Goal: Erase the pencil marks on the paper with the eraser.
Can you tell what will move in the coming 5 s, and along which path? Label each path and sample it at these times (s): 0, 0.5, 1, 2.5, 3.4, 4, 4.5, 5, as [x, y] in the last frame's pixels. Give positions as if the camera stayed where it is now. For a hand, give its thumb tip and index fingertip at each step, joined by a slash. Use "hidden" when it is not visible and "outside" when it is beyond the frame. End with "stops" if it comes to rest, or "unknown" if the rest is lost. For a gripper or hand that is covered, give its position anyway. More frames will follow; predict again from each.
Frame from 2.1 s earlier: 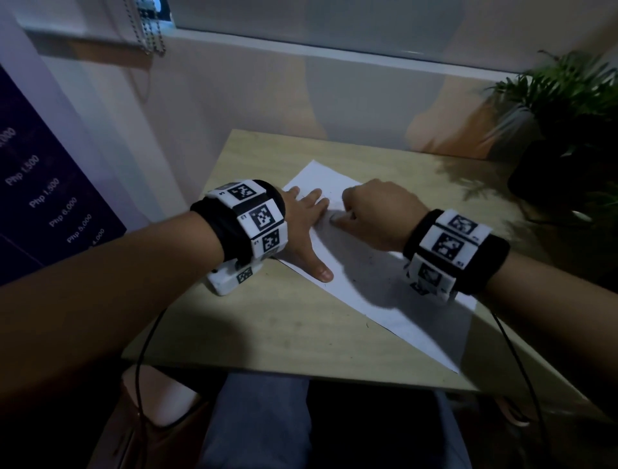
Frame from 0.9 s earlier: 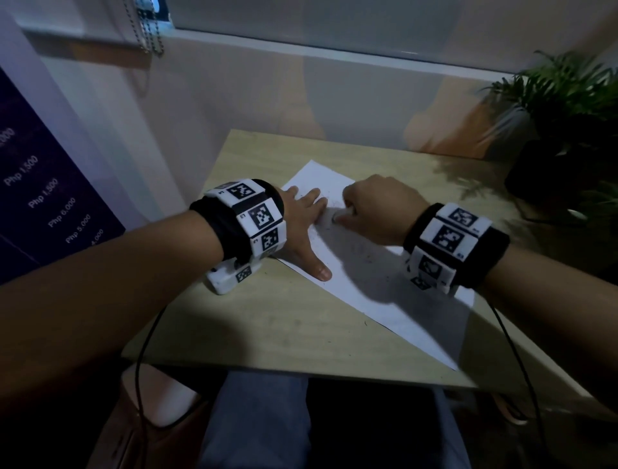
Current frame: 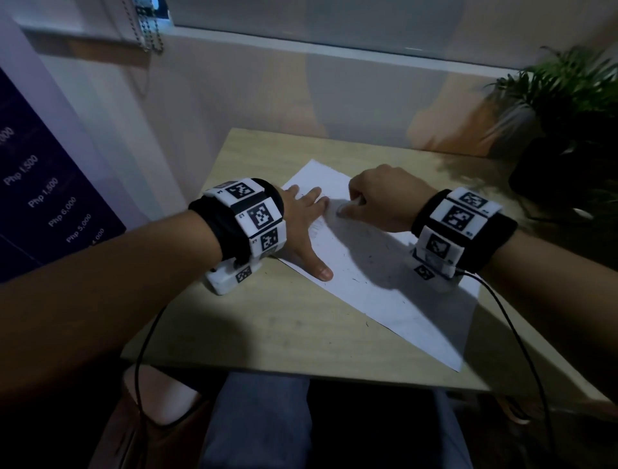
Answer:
small white eraser: [343, 210] [330, 221] [322, 231] [326, 226] [325, 218] [346, 199] [331, 213] [310, 235]
left hand: [332, 276]/[324, 195] [317, 273]/[322, 198] [321, 272]/[324, 196] [320, 272]/[324, 195] [322, 271]/[323, 195] [318, 263]/[315, 193] stops
right hand: [341, 207]/[365, 208] [328, 219]/[353, 217] [319, 225]/[347, 227] [330, 223]/[354, 227] [325, 218]/[356, 221] [344, 195]/[373, 199] [334, 206]/[357, 210] [310, 232]/[336, 232]

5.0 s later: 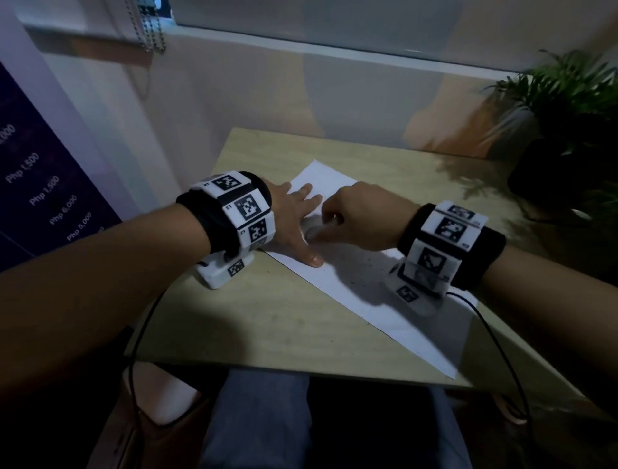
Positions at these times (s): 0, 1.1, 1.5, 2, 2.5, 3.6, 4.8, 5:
small white eraser: [312, 234] [326, 226] [334, 222] [331, 220] [348, 188] [347, 199] [337, 214] [342, 204]
white sheet of paper: [378, 264] [384, 243] [384, 243] [384, 243] [383, 244] stops
left hand: [323, 262]/[321, 193] [320, 252]/[315, 191] [320, 252]/[307, 185] [320, 251]/[306, 186] [320, 252]/[306, 187] [323, 253]/[312, 186] [327, 256]/[325, 190] [328, 256]/[325, 190]
right hand: [312, 231]/[337, 232] [323, 225]/[344, 221] [334, 217]/[348, 215] [330, 213]/[351, 214] [344, 185]/[372, 192] [340, 200]/[361, 196] [337, 206]/[340, 206] [340, 201]/[347, 204]

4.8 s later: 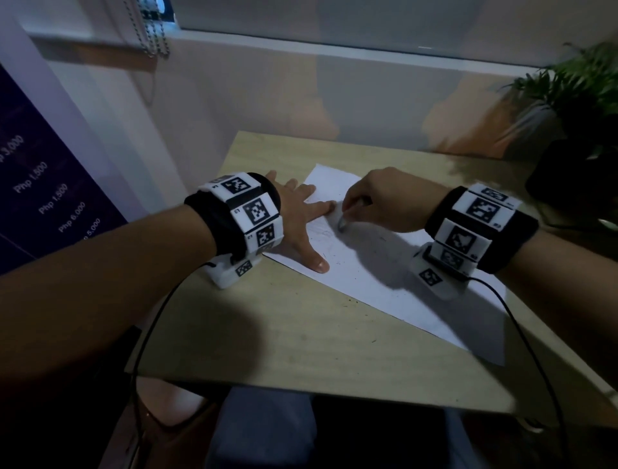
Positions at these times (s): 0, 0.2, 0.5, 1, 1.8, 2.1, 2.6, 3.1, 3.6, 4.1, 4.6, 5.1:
small white eraser: [344, 222] [349, 211] [352, 212] [348, 214] [343, 220] [350, 215] [338, 221] [319, 245] [339, 225] [350, 224] [332, 245] [333, 223]
left hand: [333, 268]/[332, 196] [334, 268]/[332, 197] [334, 268]/[334, 197] [332, 270]/[333, 196] [331, 267]/[323, 192] [318, 265]/[317, 194] stops
right hand: [344, 214]/[347, 214] [347, 209]/[355, 211] [350, 212]/[364, 213] [343, 214]/[370, 221] [340, 217]/[358, 212] [343, 214]/[363, 209] [333, 217]/[355, 216] [317, 239]/[345, 237] [334, 222]/[356, 222] [344, 223]/[371, 226] [330, 243]/[356, 245] [328, 222]/[356, 222]

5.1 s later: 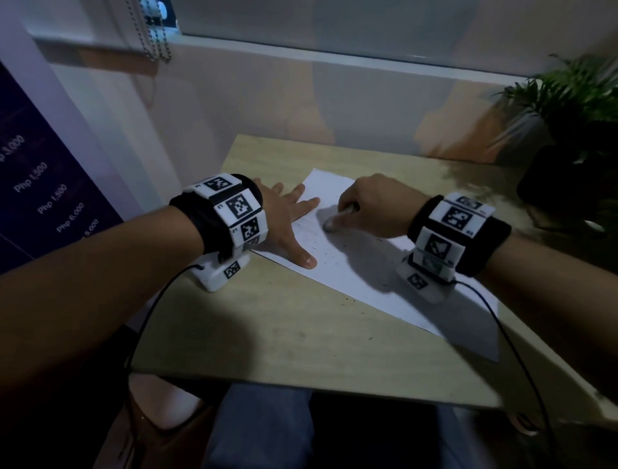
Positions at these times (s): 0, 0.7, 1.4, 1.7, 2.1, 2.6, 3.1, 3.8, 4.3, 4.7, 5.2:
small white eraser: [330, 224] [326, 222] [341, 212] [338, 212] [333, 210] [340, 201] [334, 203] [327, 208] [333, 205] [337, 209] [316, 223]
right hand: [325, 223]/[352, 223] [326, 218]/[357, 223] [339, 207]/[369, 212] [331, 213]/[369, 216] [327, 209]/[365, 213] [335, 199]/[367, 204] [333, 198]/[363, 202] [320, 206]/[354, 210] [330, 201]/[361, 204] [332, 206]/[365, 209] [316, 218]/[348, 223]

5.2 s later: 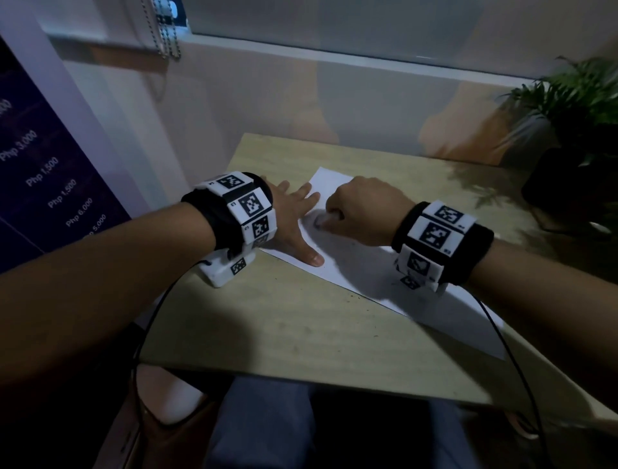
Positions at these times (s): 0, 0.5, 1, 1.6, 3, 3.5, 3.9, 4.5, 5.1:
small white eraser: [322, 220] [316, 230] [326, 221] [309, 223] [319, 195] [302, 221] [298, 229] [319, 212] [308, 226]
left hand: [323, 261]/[317, 191] [322, 260]/[316, 191] [296, 259]/[311, 193] [304, 263]/[314, 190] stops
right hand: [322, 216]/[354, 221] [315, 228]/[346, 233] [322, 218]/[346, 215] [310, 214]/[320, 215] [311, 196]/[340, 197] [301, 219]/[329, 218] [298, 227]/[322, 227] [318, 204]/[343, 209] [308, 225]/[337, 226]

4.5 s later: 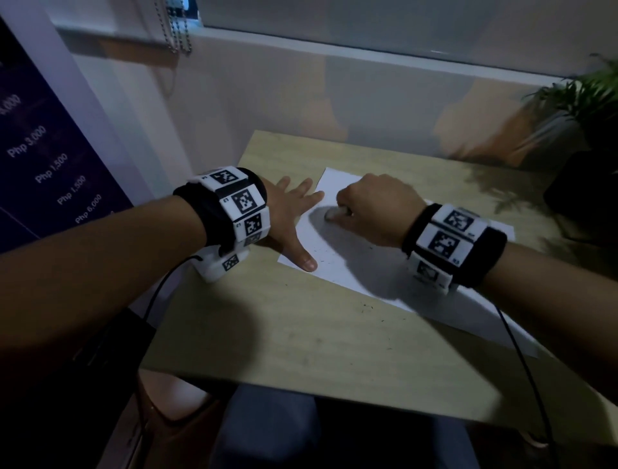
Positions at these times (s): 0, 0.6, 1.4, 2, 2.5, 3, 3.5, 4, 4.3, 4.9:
small white eraser: [331, 215] [320, 230] [333, 208] [352, 183] [334, 216] [342, 192] [343, 207] [333, 227] [345, 214] [348, 212]
left hand: [312, 267]/[320, 189] [313, 267]/[319, 190] [312, 270]/[319, 190] [323, 264]/[322, 190] stops
right hand: [330, 207]/[356, 213] [320, 228]/[350, 230] [335, 202]/[360, 202] [347, 183]/[374, 188] [334, 213]/[364, 216] [335, 189]/[370, 194] [342, 199]/[368, 206] [332, 225]/[366, 228] [346, 206]/[376, 213] [346, 208]/[381, 214]

